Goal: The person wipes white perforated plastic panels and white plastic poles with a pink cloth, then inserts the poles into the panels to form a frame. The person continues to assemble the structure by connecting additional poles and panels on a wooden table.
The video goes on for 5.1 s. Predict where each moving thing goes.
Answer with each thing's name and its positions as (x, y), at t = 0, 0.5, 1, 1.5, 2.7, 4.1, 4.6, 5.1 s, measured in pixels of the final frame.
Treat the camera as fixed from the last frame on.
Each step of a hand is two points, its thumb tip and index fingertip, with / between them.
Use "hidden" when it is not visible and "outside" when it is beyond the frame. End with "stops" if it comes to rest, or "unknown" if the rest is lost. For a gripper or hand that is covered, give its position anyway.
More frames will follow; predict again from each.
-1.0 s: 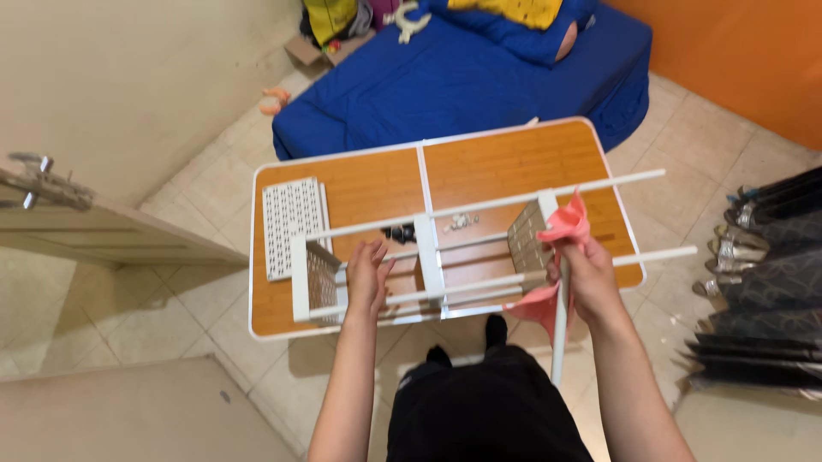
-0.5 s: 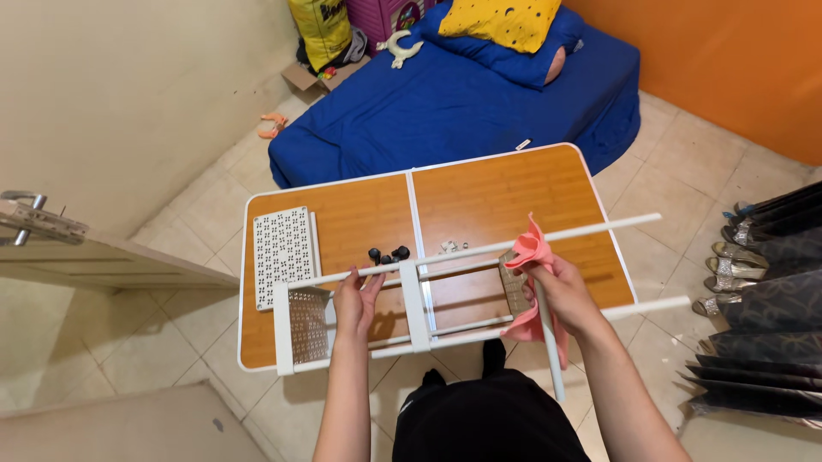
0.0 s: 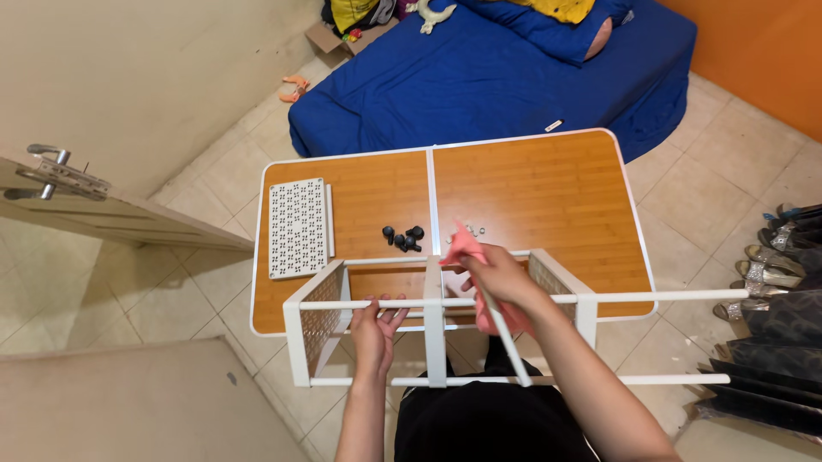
white plastic shelf frame: (437, 321) (440, 329) (442, 297) (437, 290) (417, 299) (394, 275) stops
pink cloth: (478, 282) (452, 302) (456, 316) (435, 351) (476, 321) (479, 340) (524, 284) (595, 250)
white plastic pole: (502, 329) (493, 339) (504, 387) hidden (500, 360) (509, 373) (520, 339) (585, 272)
left hand: (373, 301)/(375, 299) (380, 325)/(386, 316) (400, 368)/(401, 395) (383, 256)/(391, 246) (359, 287)/(377, 286) (354, 304)/(372, 305) (471, 342)/(465, 337) (569, 326)/(571, 323)
right hand: (462, 258)/(448, 262) (431, 301)/(445, 302) (438, 333)/(455, 302) (433, 361)/(443, 338) (463, 281)/(461, 286) (456, 315)/(452, 323) (533, 254)/(519, 259) (632, 230)/(583, 224)

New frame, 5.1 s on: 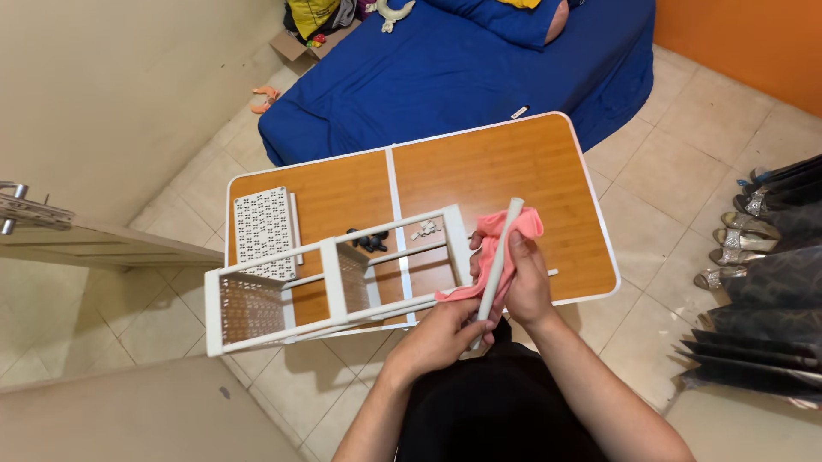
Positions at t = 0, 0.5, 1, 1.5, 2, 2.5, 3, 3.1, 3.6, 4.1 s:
pink cloth: (498, 250) (487, 266) (480, 308) (451, 295) (525, 257) (493, 246) (498, 238) stops
white plastic pole: (496, 272) (528, 299) (511, 296) (369, 279) (452, 269) (499, 258) (516, 243) (528, 249) (540, 268) (541, 280)
left hand: (489, 325)/(493, 322) (474, 250)/(468, 243) (471, 257)/(473, 246) (292, 282)/(298, 266) (385, 277)/(390, 268) (429, 260)/(436, 253) (470, 248)/(464, 234) (466, 258)/(458, 233) (472, 296)/(466, 250) (473, 300)/(479, 269)
right hand: (526, 229)/(489, 225) (509, 246)/(492, 251) (494, 287)/(485, 295) (468, 294)/(450, 289) (531, 249)/(527, 231) (524, 230)/(511, 235) (491, 252)/(479, 239) (497, 258)/(484, 247) (496, 285)/(488, 274) (496, 291)/(492, 282)

